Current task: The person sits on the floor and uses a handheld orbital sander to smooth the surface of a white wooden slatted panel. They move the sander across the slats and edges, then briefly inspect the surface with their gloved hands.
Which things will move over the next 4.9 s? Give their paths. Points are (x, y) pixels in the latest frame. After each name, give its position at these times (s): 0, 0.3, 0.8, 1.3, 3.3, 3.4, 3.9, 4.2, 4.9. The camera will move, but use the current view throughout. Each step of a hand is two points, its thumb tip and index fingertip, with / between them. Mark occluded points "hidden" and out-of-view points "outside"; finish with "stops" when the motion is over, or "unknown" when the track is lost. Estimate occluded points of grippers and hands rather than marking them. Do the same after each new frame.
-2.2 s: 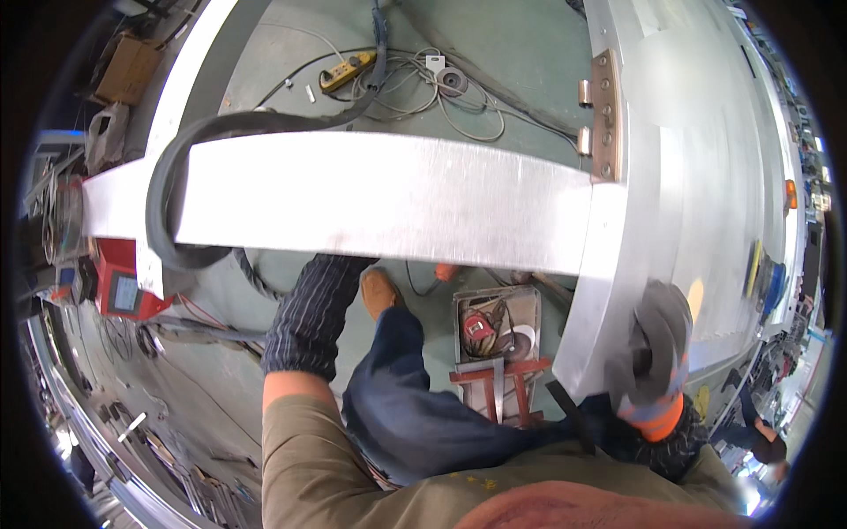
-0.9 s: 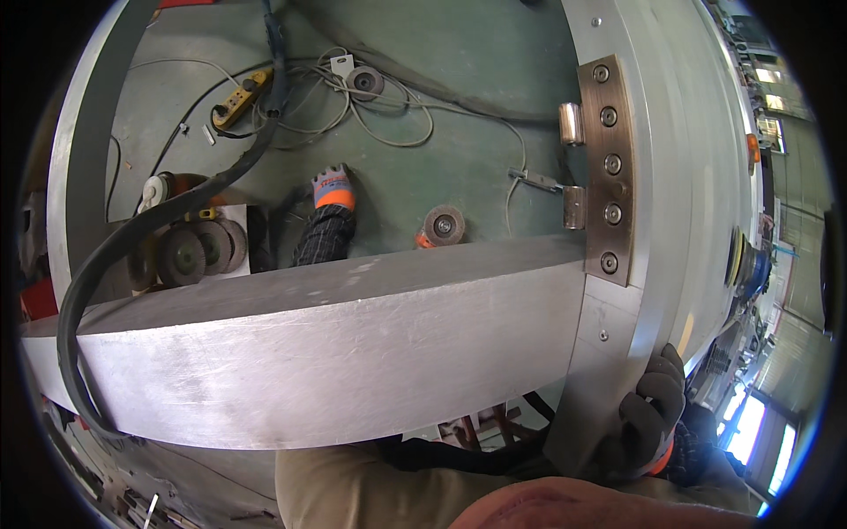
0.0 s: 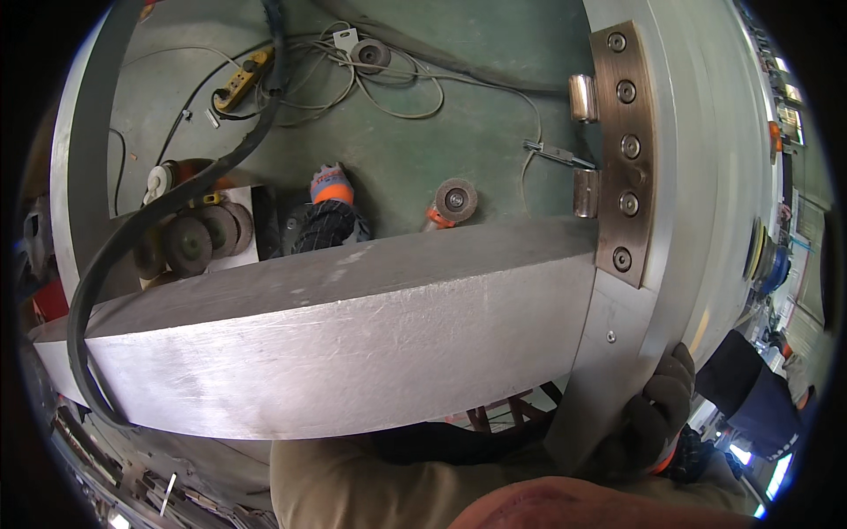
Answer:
small thin metal scraper blade: hidden hidden hidden (465, 448) (655, 313) (659, 311) (661, 303) (662, 313) (662, 302)
left hand: (340, 184)/(336, 170) (345, 181)/(342, 168) (328, 206)/(330, 202) (413, 490)/(419, 476) (636, 399)/(659, 394) stops
right hand: (602, 430)/(631, 395) (596, 435)/(625, 400) (589, 413)/(616, 379) (553, 512)/(559, 498) (672, 316)/(662, 312) (674, 317)/(665, 313) (673, 311)/(667, 308) (674, 320)/(670, 316) (672, 312)/(666, 304)

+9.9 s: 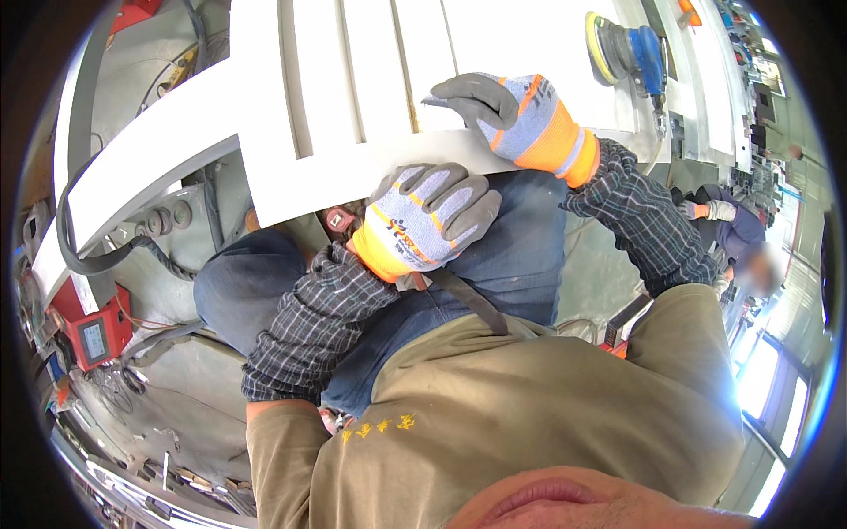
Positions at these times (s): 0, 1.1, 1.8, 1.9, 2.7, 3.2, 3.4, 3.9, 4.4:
small thin metal scraper blade: (434, 102) (435, 105) (453, 83) (455, 76) (473, 22) (562, 73) (476, 72) (428, 96) (423, 97)
left hand: (464, 222)/(490, 201) (467, 222)/(493, 199) (375, 192)/(360, 184) (333, 188)/(319, 187) (396, 170)/(399, 155) (347, 115)/(341, 78) (319, 92)/(299, 62) (351, 114)/(331, 78) (346, 118)/(332, 79)
right hand: (471, 115)/(438, 102) (474, 115)/(443, 104) (475, 98)/(460, 79) (460, 102)/(455, 68) (468, 38)/(482, 47) (554, 97)/(560, 79) (490, 84)/(483, 63) (453, 102)/(437, 90) (453, 115)/(442, 80)

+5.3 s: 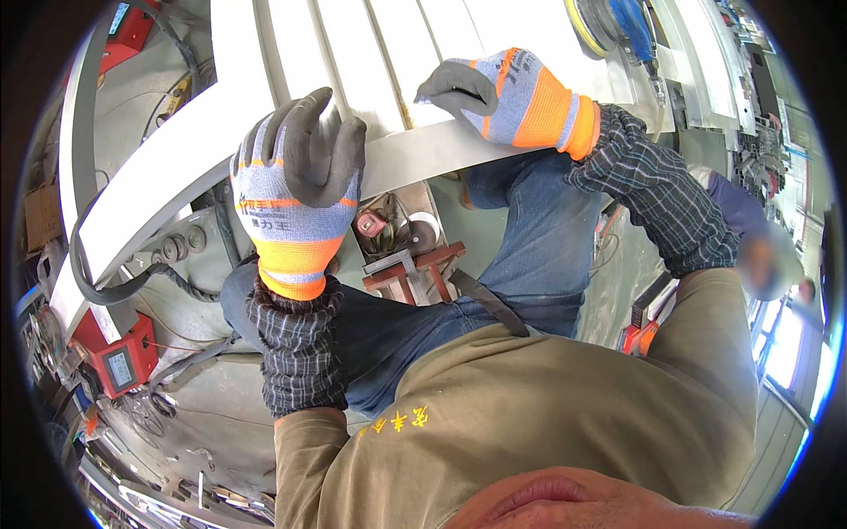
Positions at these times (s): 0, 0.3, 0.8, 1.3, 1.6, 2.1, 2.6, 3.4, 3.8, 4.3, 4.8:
right hand: (445, 101)/(430, 92) (445, 99)/(427, 93) (454, 103)/(435, 95) (454, 101)/(439, 91) (452, 103)/(435, 92) (449, 103)/(436, 95) (454, 102)/(432, 94) (465, 101)/(435, 90) (466, 99)/(441, 88) (460, 115)/(439, 102) (445, 119)/(416, 96)

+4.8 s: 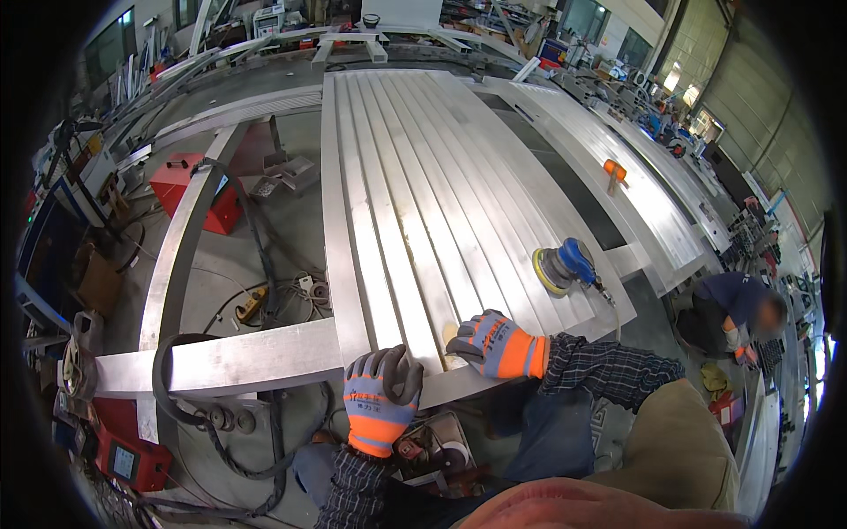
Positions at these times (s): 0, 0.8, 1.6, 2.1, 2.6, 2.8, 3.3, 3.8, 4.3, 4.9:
right hand: (470, 365)/(451, 350) (479, 351)/(464, 346) (487, 352)/(472, 348) (479, 351)/(467, 347) stops

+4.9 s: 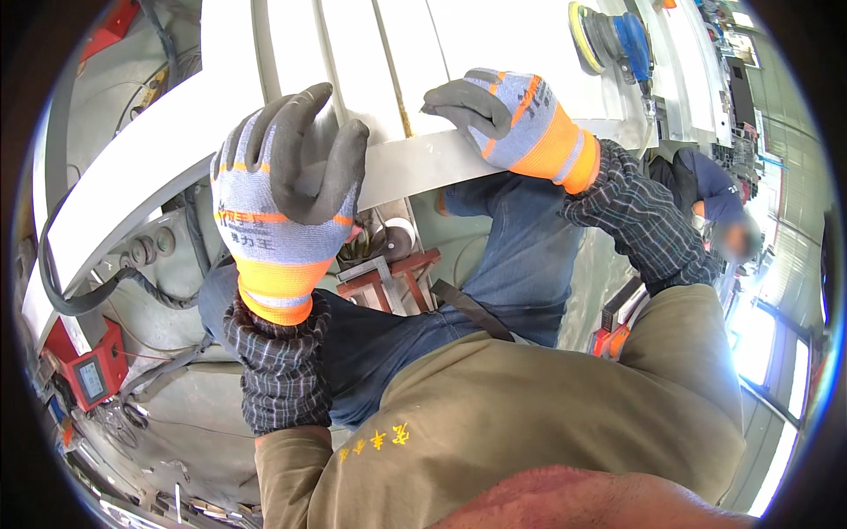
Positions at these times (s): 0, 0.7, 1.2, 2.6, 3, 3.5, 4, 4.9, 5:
left hand: (350, 136)/(340, 89) (355, 143)/(334, 100) (356, 140)/(328, 97) (355, 143)/(327, 99) (354, 145)/(336, 102) (357, 141)/(327, 98) (355, 142)/(327, 101) (358, 142)/(337, 99) (355, 143)/(337, 103)

